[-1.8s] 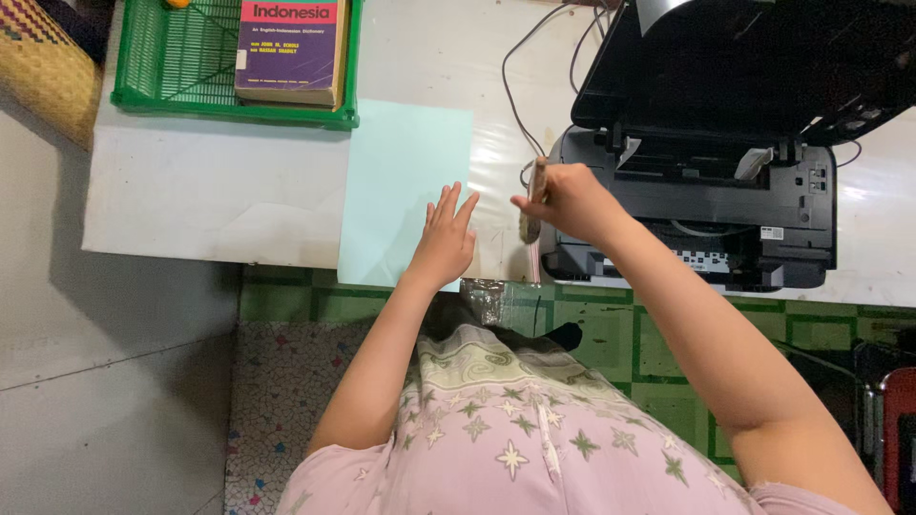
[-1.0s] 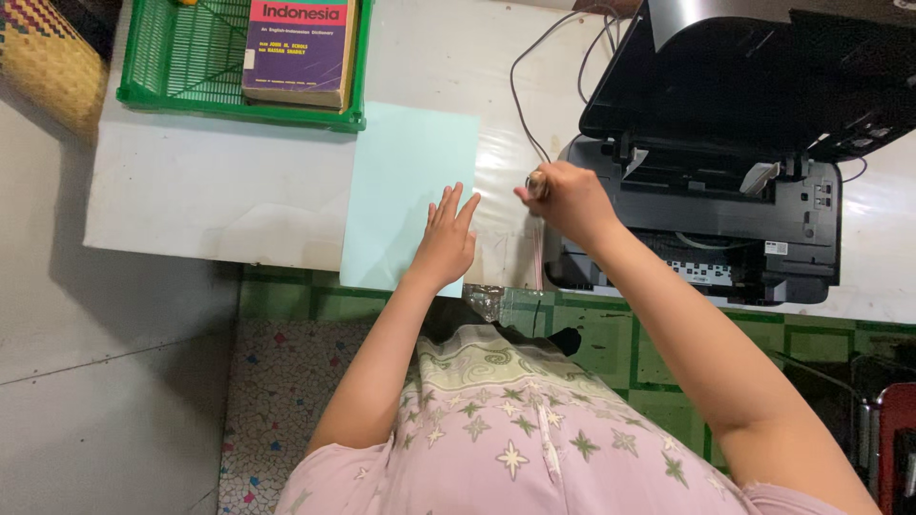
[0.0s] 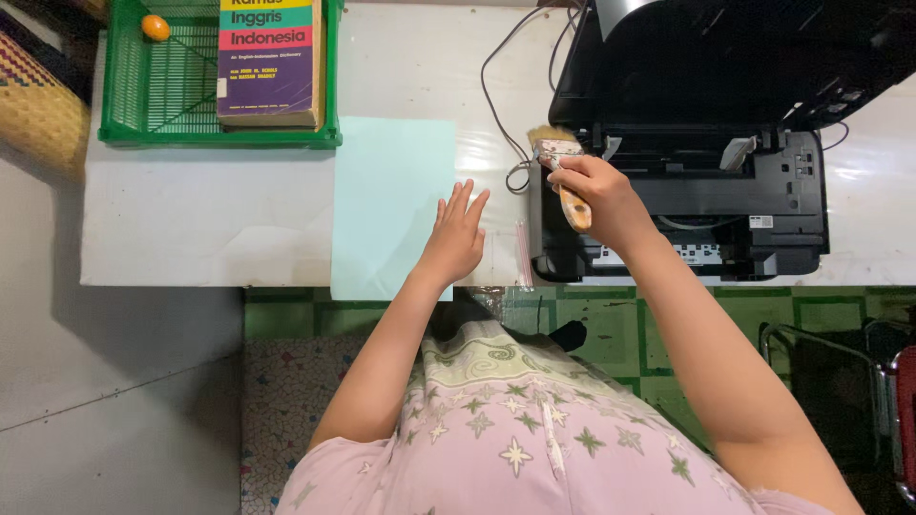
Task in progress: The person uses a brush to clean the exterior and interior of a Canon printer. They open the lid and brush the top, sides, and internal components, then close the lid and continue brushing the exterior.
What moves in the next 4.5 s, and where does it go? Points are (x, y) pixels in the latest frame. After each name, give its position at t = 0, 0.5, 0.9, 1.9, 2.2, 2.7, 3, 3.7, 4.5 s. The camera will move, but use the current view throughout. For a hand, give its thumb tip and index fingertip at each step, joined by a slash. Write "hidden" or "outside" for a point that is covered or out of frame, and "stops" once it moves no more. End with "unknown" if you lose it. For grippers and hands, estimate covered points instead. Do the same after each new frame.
wooden-handled paintbrush: (563, 172) (581, 198) (570, 178) (586, 233) (609, 227) (606, 283) (644, 252) (628, 280) (650, 283)
left hand: (480, 232)/(485, 192) (497, 231)/(501, 192) (498, 237)/(503, 197) (504, 243)/(512, 203) (506, 243)/(514, 203) (508, 246)/(517, 205) (511, 245)/(520, 204) (516, 247)/(527, 206) (547, 260)/(553, 205)
right hand: (564, 199)/(552, 178) (589, 231)/(575, 208) (573, 208)/(559, 185) (579, 255)/(579, 237) (603, 241)/(602, 224) (593, 288)/(600, 286) (638, 257)/(642, 251) (622, 284)/(628, 280) (644, 287)/(648, 286)

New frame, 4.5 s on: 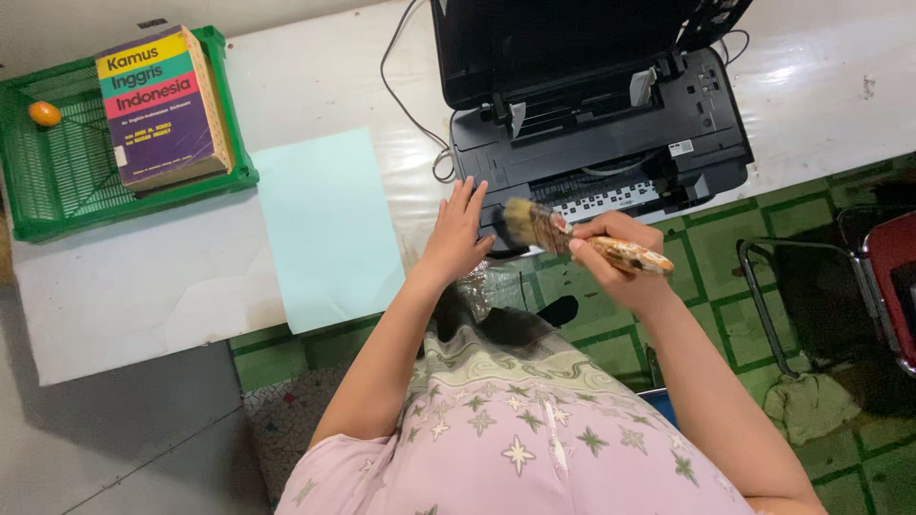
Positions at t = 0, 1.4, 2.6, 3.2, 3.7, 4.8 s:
wooden-handled paintbrush: (581, 237) (579, 207) (551, 145) (533, 124) (524, 167) (537, 140)
left hand: (492, 239)/(482, 183) (482, 223)/(465, 156) (488, 227)/(453, 159) (467, 236)/(421, 173) (462, 242)/(419, 178) (458, 246)/(419, 182)
right hand: (576, 243)/(580, 241) (576, 204)/(580, 205) (551, 141)/(553, 142) (535, 123)/(537, 122) (520, 158)/(526, 160) (541, 125)/(545, 128)

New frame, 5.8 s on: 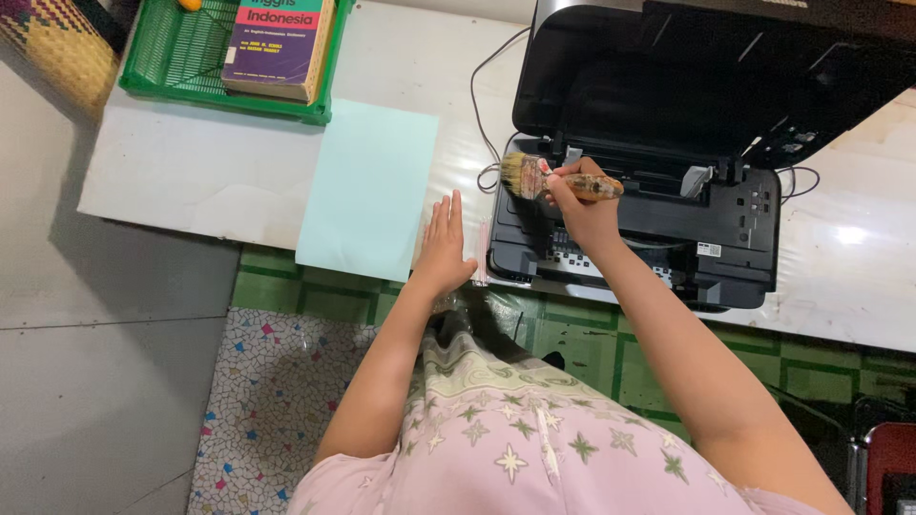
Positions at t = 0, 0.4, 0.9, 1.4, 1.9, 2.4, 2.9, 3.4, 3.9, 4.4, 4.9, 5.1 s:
wooden-handled paintbrush: (558, 180) (554, 165) (556, 193) (585, 178) (569, 249) (581, 242) (626, 208) (700, 236) (711, 256) (801, 287) (779, 310) (817, 317)
left hand: (470, 263)/(453, 190) (466, 262)/(448, 193) (469, 260)/(455, 188) (465, 251)/(464, 185) (476, 246)/(485, 184) (496, 243)/(499, 180) (525, 246)/(520, 179) (544, 248)/(541, 183) (586, 258)/(600, 198) (615, 276)/(635, 220) (636, 288)/(665, 237) (636, 289)/(666, 239)
right hand: (551, 176)/(556, 179) (550, 163)/(553, 163) (554, 183)/(561, 188) (586, 171)/(591, 174) (569, 235)/(576, 241) (582, 238)/(587, 240) (624, 204)/(628, 207) (701, 230)/(705, 236) (715, 255)/(717, 260) (802, 290)/(808, 293) (785, 310)/(786, 316) (813, 316)/(819, 319)

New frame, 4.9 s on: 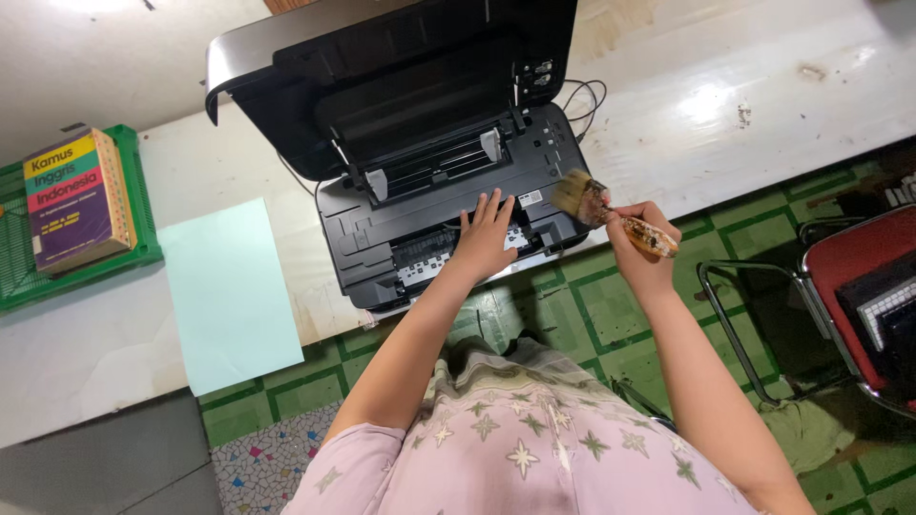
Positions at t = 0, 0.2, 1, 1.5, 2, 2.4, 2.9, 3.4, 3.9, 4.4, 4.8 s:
wooden-handled paintbrush: (610, 215) (633, 207) (631, 229) (609, 242) (591, 269) (611, 262) (594, 284) (636, 248) (654, 236) (678, 215) (658, 205)
left hand: (512, 253)/(510, 197) (513, 254)/(512, 198) (514, 270)/(533, 210) (511, 269)/(533, 210) (508, 269)/(533, 212) (508, 272)/(533, 212) (507, 270)/(530, 212) (510, 270)/(531, 212) (517, 262)/(528, 210) (533, 253)/(522, 202) (537, 251)/(524, 199)
right hand: (613, 212)/(619, 216) (628, 207)/(635, 207) (627, 234)/(635, 232) (608, 247)/(617, 244) (591, 274)/(596, 266) (609, 270)/(615, 260) (589, 289)/(592, 280) (628, 249)/(632, 242) (647, 241)/(650, 231) (675, 215)/(678, 210) (653, 205)/(655, 201)

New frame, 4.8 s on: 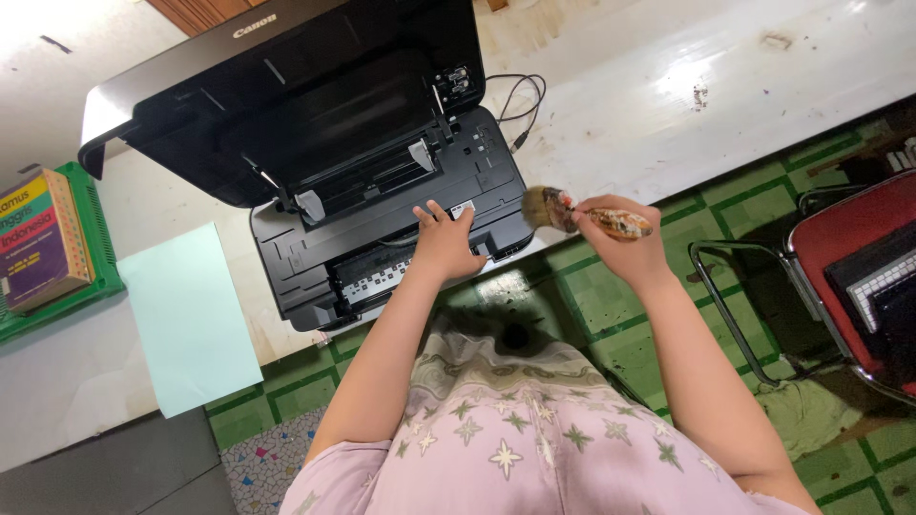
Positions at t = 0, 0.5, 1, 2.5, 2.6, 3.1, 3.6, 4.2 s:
wooden-handled paintbrush: (582, 216) (538, 215) (548, 157) (593, 135) (595, 120) (557, 133) (579, 146) (579, 177)
left hand: (482, 262)/(467, 208) (477, 270)/(468, 215) (469, 272)/(469, 221) (524, 224)/(491, 164) (517, 224)/(496, 163) (511, 229)/(493, 169) stops
right hand: (577, 217)/(580, 211) (534, 216)/(537, 209) (542, 166)/(546, 156) (588, 136)/(589, 135) (591, 118)/(591, 119) (557, 134)/(554, 133) (579, 148)/(578, 147) (578, 181)/(581, 184)

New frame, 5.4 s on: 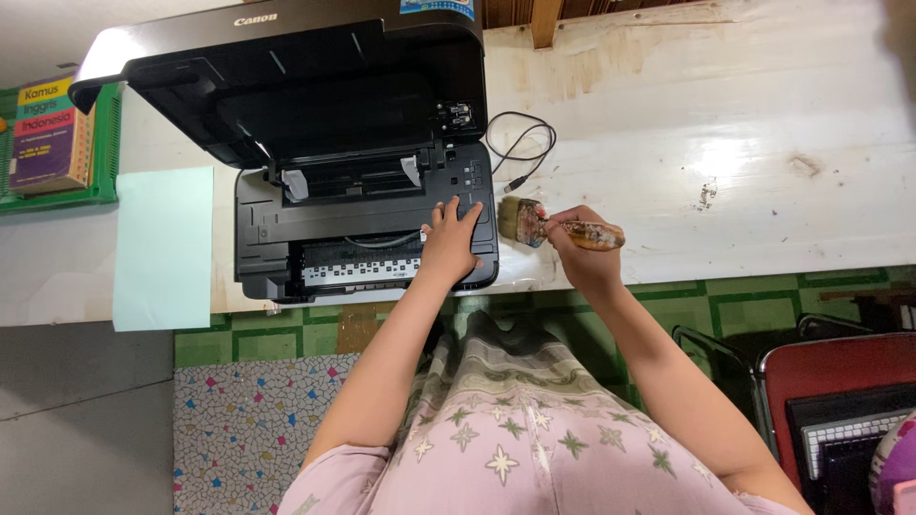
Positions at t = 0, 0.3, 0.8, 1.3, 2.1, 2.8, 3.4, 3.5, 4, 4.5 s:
wooden-handled paintbrush: (555, 227) (540, 257) (558, 220) (560, 249) (485, 122) (499, 115) (488, 132) (487, 131) (464, 115) (451, 124)
left hand: (479, 268)/(479, 204) (482, 267)/(483, 204) (492, 263)/(473, 201) (487, 254)/(465, 202) (445, 245)/(422, 195) (426, 268)/(424, 211) (425, 270)/(424, 211) (427, 271)/(424, 212) (429, 266)/(423, 210) (430, 264)/(424, 210)
right hand: (550, 227)/(552, 228) (535, 252)/(535, 259) (553, 220)/(555, 220) (552, 243)/(559, 245) (473, 109)/(493, 119) (485, 106)/(494, 121) (474, 118)/(488, 133) (474, 120)/(489, 135) (451, 108)/(469, 126) (434, 124)/(452, 127)

